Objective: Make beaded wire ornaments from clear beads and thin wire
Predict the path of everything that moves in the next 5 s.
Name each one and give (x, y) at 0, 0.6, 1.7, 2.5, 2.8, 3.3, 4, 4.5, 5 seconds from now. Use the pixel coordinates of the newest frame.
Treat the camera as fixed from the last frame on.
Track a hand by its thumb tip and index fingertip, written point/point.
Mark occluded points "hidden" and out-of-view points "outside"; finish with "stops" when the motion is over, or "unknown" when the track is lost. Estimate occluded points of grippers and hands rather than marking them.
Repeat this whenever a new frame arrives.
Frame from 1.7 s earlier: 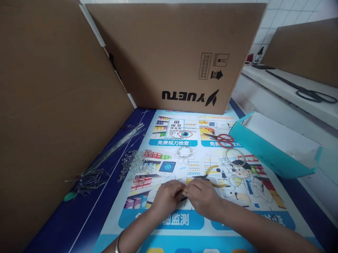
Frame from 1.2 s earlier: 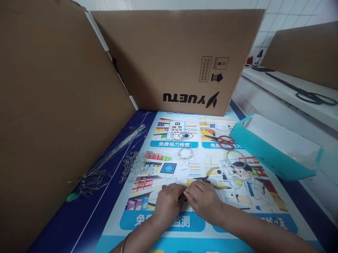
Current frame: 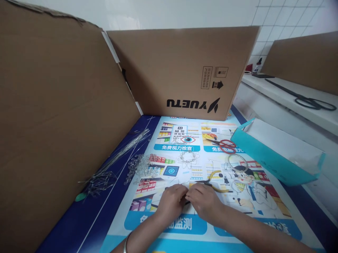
small bundle of short silver wires: hidden hidden (193, 194) (190, 201) (193, 199) (195, 199) (194, 196) (195, 200) (207, 216)
left hand: (184, 196)/(186, 199) (184, 197)/(186, 200) (193, 201)/(192, 202) (193, 202)/(193, 202) (194, 207)/(190, 205) (196, 212)/(192, 209) (195, 200)/(197, 203) (197, 201)/(198, 209) (205, 215)/(207, 224)
right hand: (190, 198)/(188, 200) (190, 196)/(188, 200) (195, 186)/(197, 191) (193, 185)/(195, 189) (194, 189)/(196, 192) (197, 189)/(197, 190) (195, 191)/(197, 192) (198, 198)/(196, 200) (213, 218)/(204, 212)

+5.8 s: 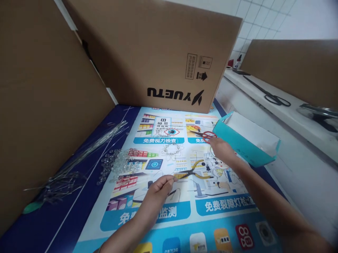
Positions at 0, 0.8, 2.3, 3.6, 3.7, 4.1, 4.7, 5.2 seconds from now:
red-handled scissors: (205, 135) (204, 124) (237, 193) (256, 143) (256, 144) (256, 144) (246, 163) (207, 138)
small bundle of short silver wires: (175, 178) (175, 175) (217, 182) hidden hidden hidden (210, 159) (190, 179)
left hand: (175, 179)/(178, 178) (173, 179)/(177, 172) (217, 184)/(222, 184) (248, 135)/(247, 133) (248, 135)/(246, 133) (246, 133)/(245, 131) (211, 157)/(212, 161) (189, 184)/(193, 186)
right hand: (215, 146)/(210, 142) (207, 130)/(205, 122) (228, 200)/(226, 197) (247, 138)/(248, 142) (247, 139)/(248, 143) (245, 140)/(251, 144) (235, 164)/(236, 160) (211, 142)/(207, 137)

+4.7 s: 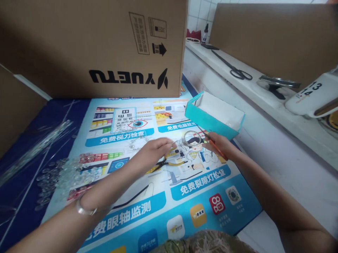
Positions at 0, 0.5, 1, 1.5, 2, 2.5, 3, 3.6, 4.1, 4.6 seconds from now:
red-handled scissors: (211, 143) (177, 124) (171, 121) (169, 125) stops
small bundle of short silver wires: (175, 146) (155, 172) (136, 168) (113, 170) (127, 185) (134, 185) (136, 185) (139, 186) stops
left hand: (175, 145)/(178, 148) (153, 179)/(159, 179) (133, 170)/(140, 169) (117, 175)/(122, 171) (124, 179)/(128, 176) (130, 181)/(136, 180) (131, 181)/(136, 180) (133, 181)/(139, 180) stops
right hand: (204, 144)/(206, 140) (182, 127)/(179, 123) (175, 125)/(173, 120) (149, 187)/(153, 185) (146, 187)/(141, 187) (144, 191)/(146, 195) (146, 190)/(150, 193) (145, 189)/(150, 192) (147, 187)/(150, 190) (146, 190)/(151, 193)

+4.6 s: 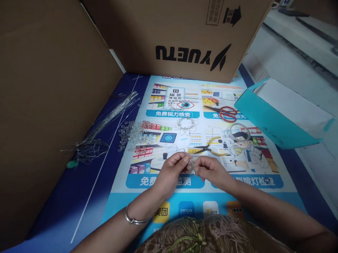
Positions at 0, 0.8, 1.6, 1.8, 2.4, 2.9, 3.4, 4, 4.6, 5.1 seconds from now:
small bundle of short silver wires: (191, 162) (190, 164) (190, 164) (190, 163) (181, 158) (171, 153) (176, 149) (159, 138) (167, 148) (170, 143)
left hand: (188, 158)/(192, 159) (189, 159)/(192, 161) (192, 160)/(193, 164) (192, 160)/(193, 164) (198, 190)/(211, 184) (177, 156)/(179, 160) (178, 151)/(179, 156) (159, 141)/(162, 144) (170, 149)/(168, 147) (170, 145)/(168, 145)
right hand: (195, 169)/(198, 173) (192, 170)/(200, 175) (192, 171)/(201, 176) (192, 171)/(201, 176) (199, 186)/(197, 188) (189, 196)/(191, 196) (202, 167)/(200, 167) (210, 166)/(206, 166) (205, 182)/(202, 179) (200, 181)/(197, 179)

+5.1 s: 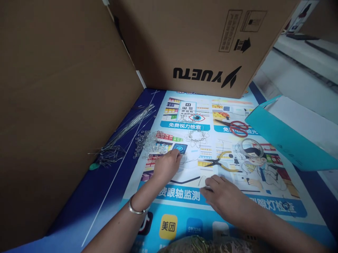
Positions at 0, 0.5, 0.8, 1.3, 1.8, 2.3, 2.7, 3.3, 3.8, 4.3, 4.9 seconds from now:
small bundle of short silver wires: (180, 155) (176, 156) (184, 161) (185, 159) (183, 158) (180, 153) (187, 160) (191, 162) (192, 168) (195, 175) (149, 148)
left hand: (181, 156)/(178, 156) (179, 158)/(177, 159) (182, 164)/(179, 164) (183, 163)/(181, 165) (183, 161)/(180, 164) (180, 152)/(186, 157) (187, 159)/(190, 168) (191, 163)/(195, 166) (194, 169)/(196, 175) (196, 177)/(200, 179) (147, 149)/(157, 147)
right hand: (210, 197)/(206, 195) (206, 203)/(204, 201) (207, 200)/(207, 201) (208, 178)/(206, 177) (202, 160)/(202, 162) (197, 166)/(197, 168) (192, 167)/(194, 168) (196, 163)/(192, 162) (197, 168)/(193, 167) (197, 180)/(198, 175) (175, 177)/(179, 176)

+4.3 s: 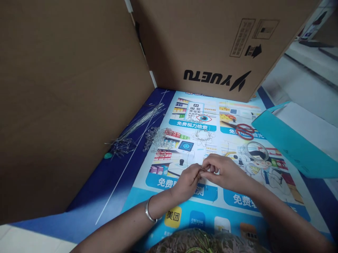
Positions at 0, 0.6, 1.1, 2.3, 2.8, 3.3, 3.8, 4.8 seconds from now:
small bundle of short silver wires: (201, 170) (163, 141) (166, 142) (194, 163) (196, 162) (197, 164) (201, 167) (197, 170)
left hand: (202, 173)/(205, 175) (162, 141)/(169, 141) (167, 141)/(173, 144) (195, 164)/(195, 172) (197, 160)/(198, 166) (197, 166)/(197, 175) (201, 175)/(205, 180) (198, 172)/(204, 173)
right hand: (203, 174)/(204, 170) (182, 171)/(185, 171) (177, 169)/(178, 170) (205, 165)/(203, 165) (201, 166)/(198, 166) (202, 166)/(200, 165) (202, 172)/(195, 167) (202, 169)/(200, 173)

